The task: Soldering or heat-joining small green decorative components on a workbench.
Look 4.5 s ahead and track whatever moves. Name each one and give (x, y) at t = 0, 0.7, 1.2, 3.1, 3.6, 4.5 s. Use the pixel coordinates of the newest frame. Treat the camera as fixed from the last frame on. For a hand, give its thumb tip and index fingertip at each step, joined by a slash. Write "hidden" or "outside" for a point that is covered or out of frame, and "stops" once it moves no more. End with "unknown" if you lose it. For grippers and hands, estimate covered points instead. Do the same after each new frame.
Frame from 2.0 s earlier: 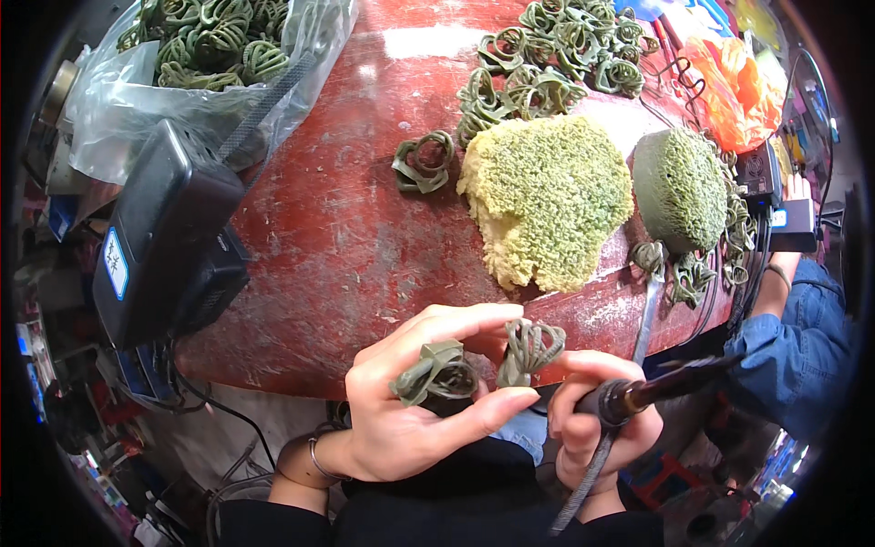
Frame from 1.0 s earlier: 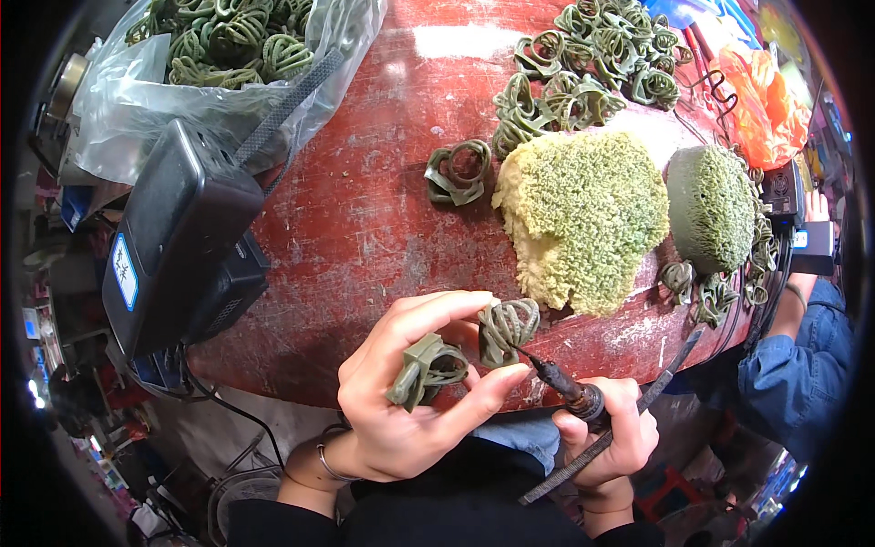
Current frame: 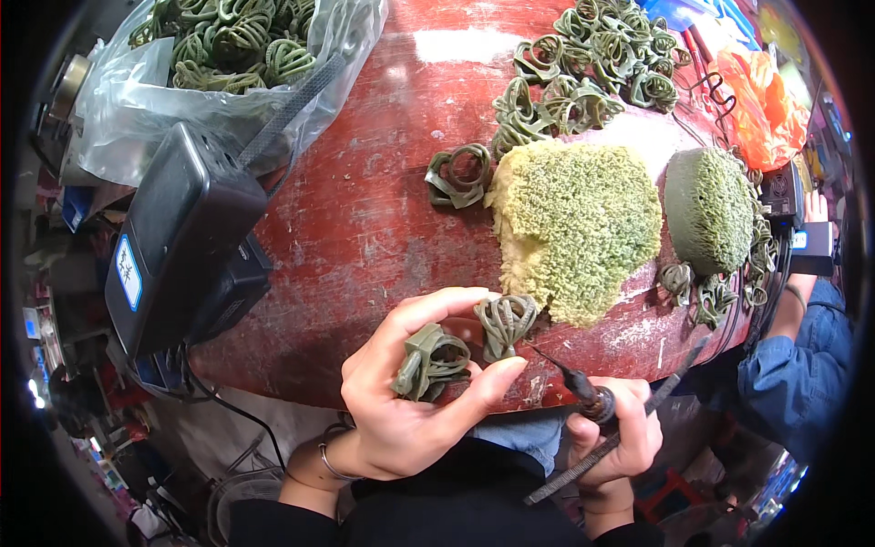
black soldering iron: (592, 401) (578, 393) (627, 362) (584, 390) (627, 363) (585, 390)
right hand: (552, 416)/(598, 380) (537, 407)/(582, 377) (597, 373)/(631, 361) (543, 405)/(586, 376) (599, 374)/(630, 359) (546, 403)/(590, 375)

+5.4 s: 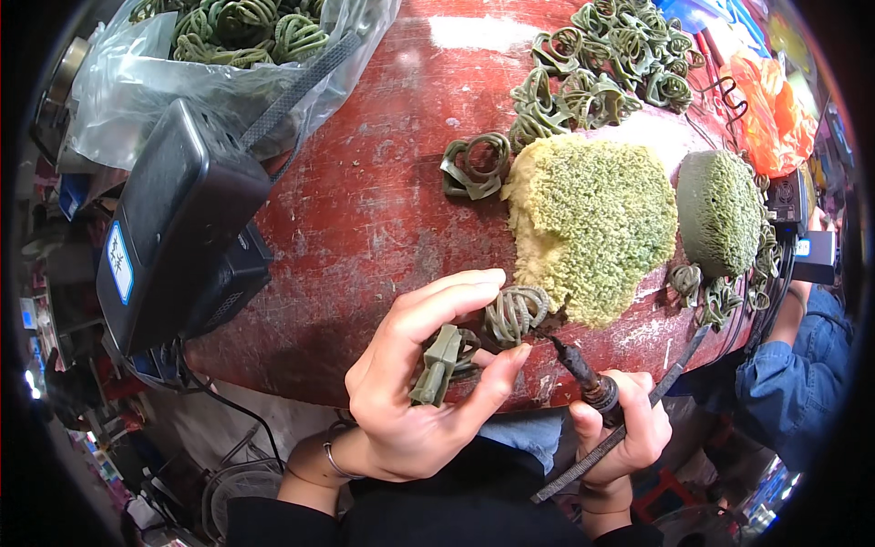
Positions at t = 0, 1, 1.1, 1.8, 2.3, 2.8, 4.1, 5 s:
black soldering iron: hidden (599, 388) (601, 387) (649, 398) (593, 391) (595, 393) (593, 393) (637, 360)

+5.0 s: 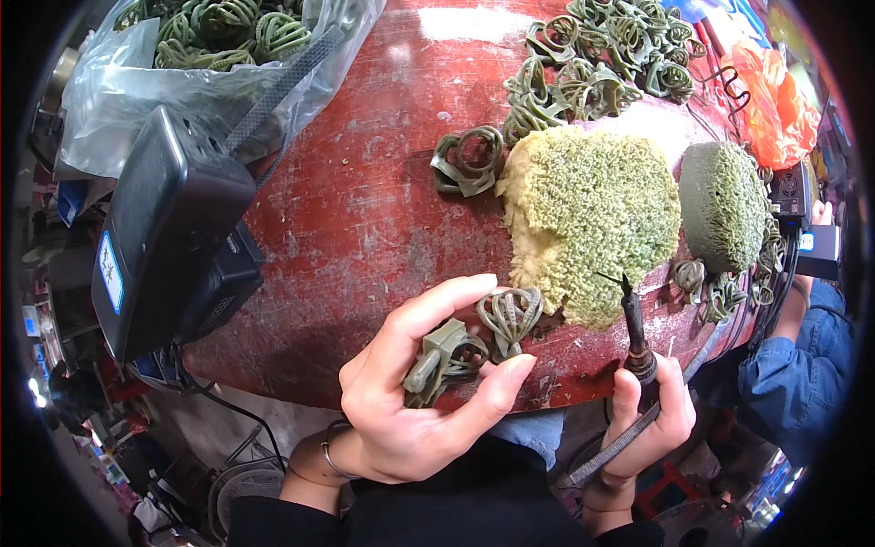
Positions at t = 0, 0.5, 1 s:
black soldering iron: (640, 360) (599, 391) (600, 389)
right hand: (608, 372)/(639, 355) (553, 409)/(599, 374) (554, 404)/(600, 375)

